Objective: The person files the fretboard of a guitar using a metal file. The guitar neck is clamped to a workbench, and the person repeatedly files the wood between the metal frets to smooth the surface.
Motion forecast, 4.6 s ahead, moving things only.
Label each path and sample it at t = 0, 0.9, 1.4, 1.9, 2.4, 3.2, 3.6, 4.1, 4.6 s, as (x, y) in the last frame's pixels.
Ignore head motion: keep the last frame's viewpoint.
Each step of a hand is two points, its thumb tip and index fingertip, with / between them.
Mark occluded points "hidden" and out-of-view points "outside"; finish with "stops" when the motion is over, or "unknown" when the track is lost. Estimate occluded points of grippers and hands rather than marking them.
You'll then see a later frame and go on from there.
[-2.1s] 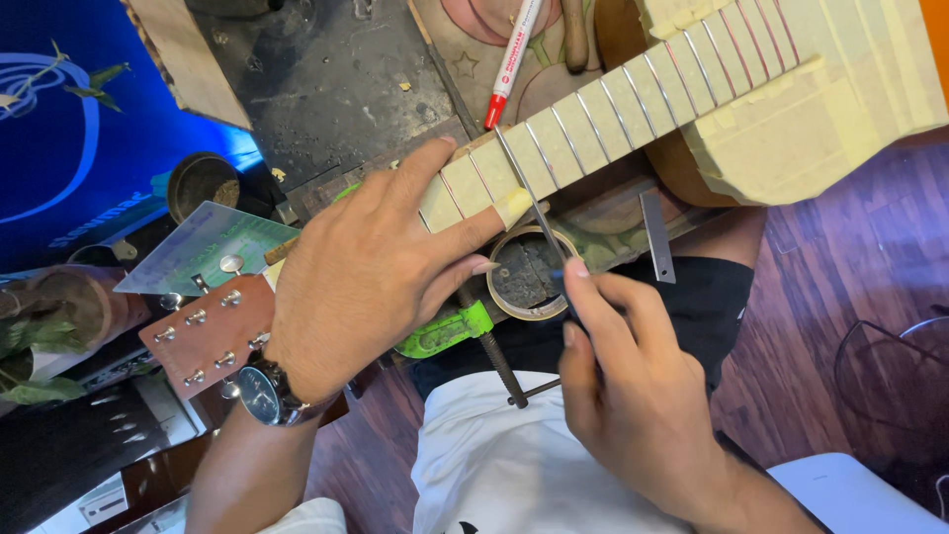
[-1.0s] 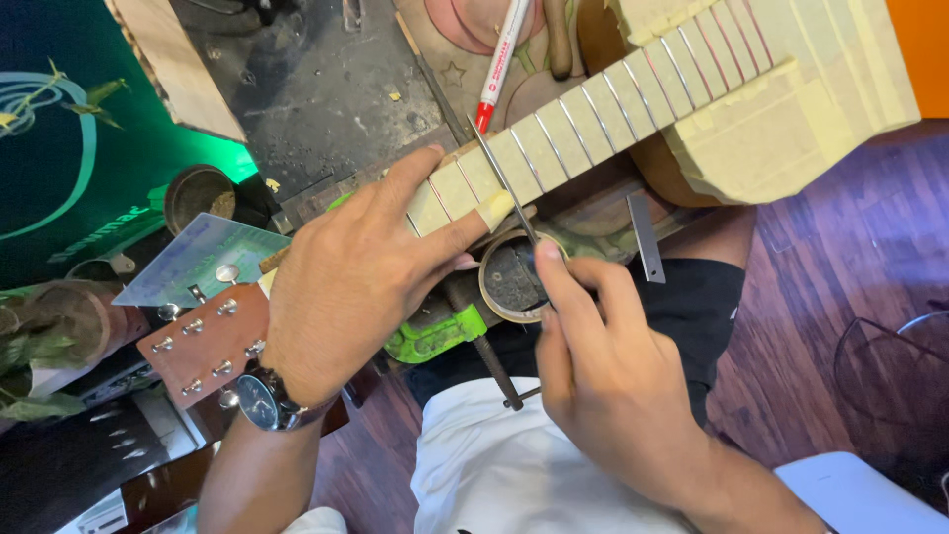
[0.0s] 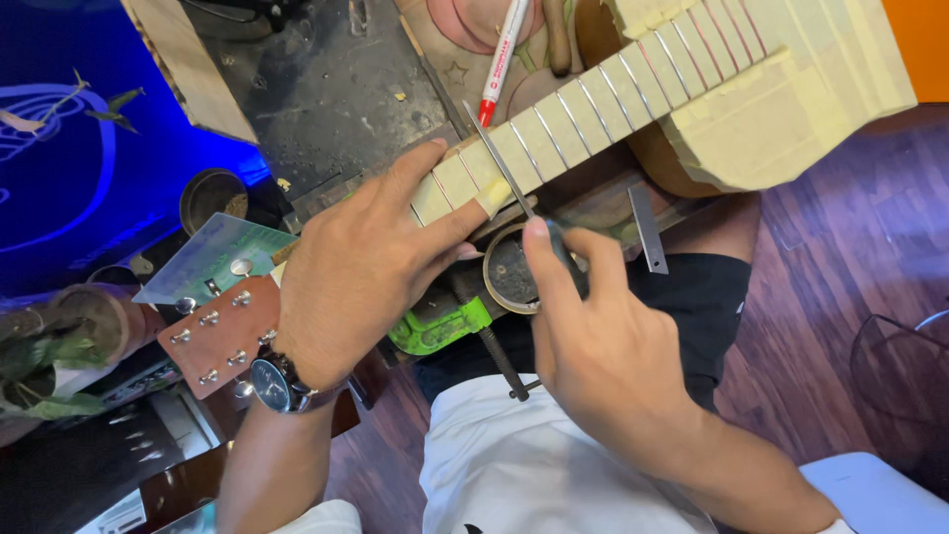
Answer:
metal file with blue and black handle: (532, 217) (550, 245) (567, 268) (570, 226) (623, 259) (598, 284) (578, 291) (573, 295) (535, 280)
left hand: (474, 249)/(473, 214) (488, 239)/(474, 210) (484, 245)/(472, 211) (485, 247)/(478, 195) (554, 104)/(491, 187) (477, 82)/(519, 82) (487, 255)/(483, 211) (481, 243)/(488, 217) (456, 261)/(453, 220)
right hand: (559, 306)/(540, 231) (577, 312)/(567, 246) (603, 328)/(590, 261) (603, 285)/(590, 216) (655, 324)/(652, 253) (633, 340)/(618, 278) (623, 346)/(602, 285) (604, 346)/(587, 289) (577, 346)/(563, 273)

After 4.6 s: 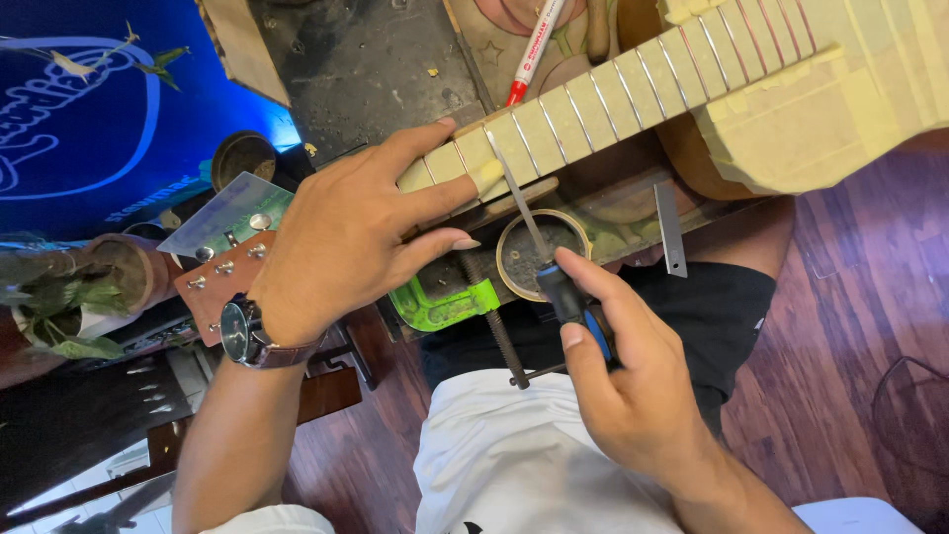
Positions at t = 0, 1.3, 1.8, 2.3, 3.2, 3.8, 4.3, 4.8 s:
metal file with blue and black handle: (544, 260) (542, 279) (542, 256) (515, 203) (528, 248) (538, 256) (545, 273) (510, 196)
left hand: (466, 233)/(467, 191) (458, 221)/(452, 207) (449, 216)/(475, 193) (455, 210)/(457, 188) (453, 215)/(467, 179) (452, 212)/(460, 182) stops
right hand: (581, 331)/(574, 255) (569, 349)/(560, 279) (556, 331)/(550, 261) (531, 295)/(529, 213) (543, 304)/(546, 231) (551, 333)/(548, 259) (566, 349)/(540, 271) (528, 281)/(529, 206)

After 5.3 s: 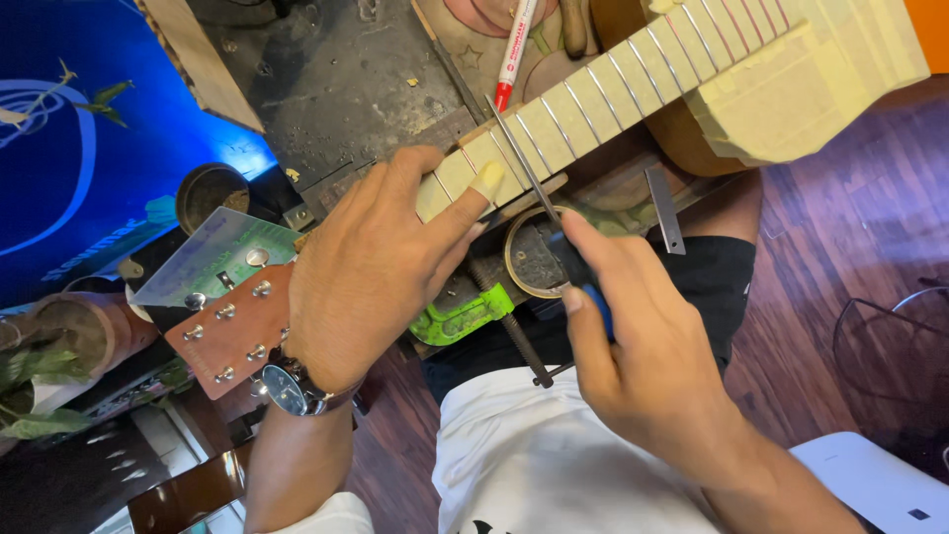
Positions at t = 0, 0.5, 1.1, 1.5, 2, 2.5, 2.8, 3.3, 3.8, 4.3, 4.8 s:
metal file with blue and black handle: (556, 225) (526, 203) (559, 251) (552, 240) (590, 244) (567, 257) (574, 266) (585, 290) (564, 234) (528, 189) (534, 199)
left hand: (474, 221)/(468, 196) (469, 224)/(482, 187) (477, 220)/(476, 192) (476, 217)/(473, 189) (470, 224)/(475, 197) (477, 223)/(480, 199) (471, 228)/(489, 196) (478, 225)/(487, 200) (476, 216)/(483, 188) (470, 221)/(479, 198) (476, 215)/(474, 196)
right hand: (578, 292)/(570, 215) (554, 301)/(524, 214) (577, 322)/(559, 248) (568, 305)/(560, 226) (617, 307)/(617, 239) (600, 312)/(584, 241) (607, 320)/(591, 246) (618, 344)/(599, 272) (599, 301)/(589, 219) (567, 268)/(551, 197) (572, 275)/(555, 202)

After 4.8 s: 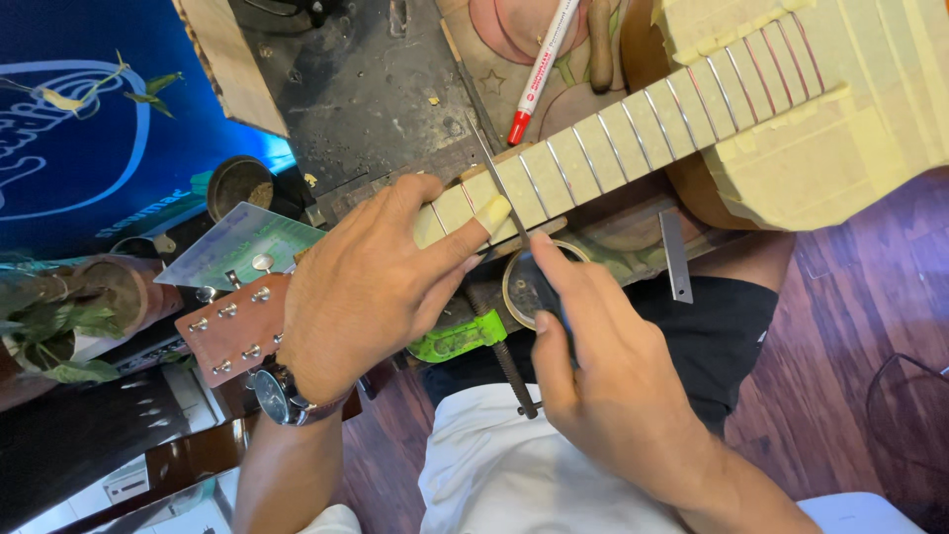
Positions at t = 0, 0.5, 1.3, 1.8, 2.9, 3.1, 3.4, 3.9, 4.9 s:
metal file with blue and black handle: (526, 242) (545, 274) (521, 242) (523, 238) (568, 339) (546, 292) (572, 346) (559, 306) (558, 320)
left hand: (468, 250)/(468, 231) (464, 253)/(472, 226) (462, 256)/(474, 227) (469, 263)/(482, 230) (453, 268)/(502, 241) (456, 268)/(498, 245) (451, 265)/(498, 249) (459, 262)/(488, 247) (454, 264)/(491, 240)
right hand: (556, 323)/(546, 248) (573, 348)/(568, 270) (552, 322)/(541, 243) (555, 326)/(553, 245) (600, 394)/(584, 327) (574, 357)/(568, 283) (595, 401)/(586, 328) (590, 381)/(583, 304) (579, 392)/(570, 316)

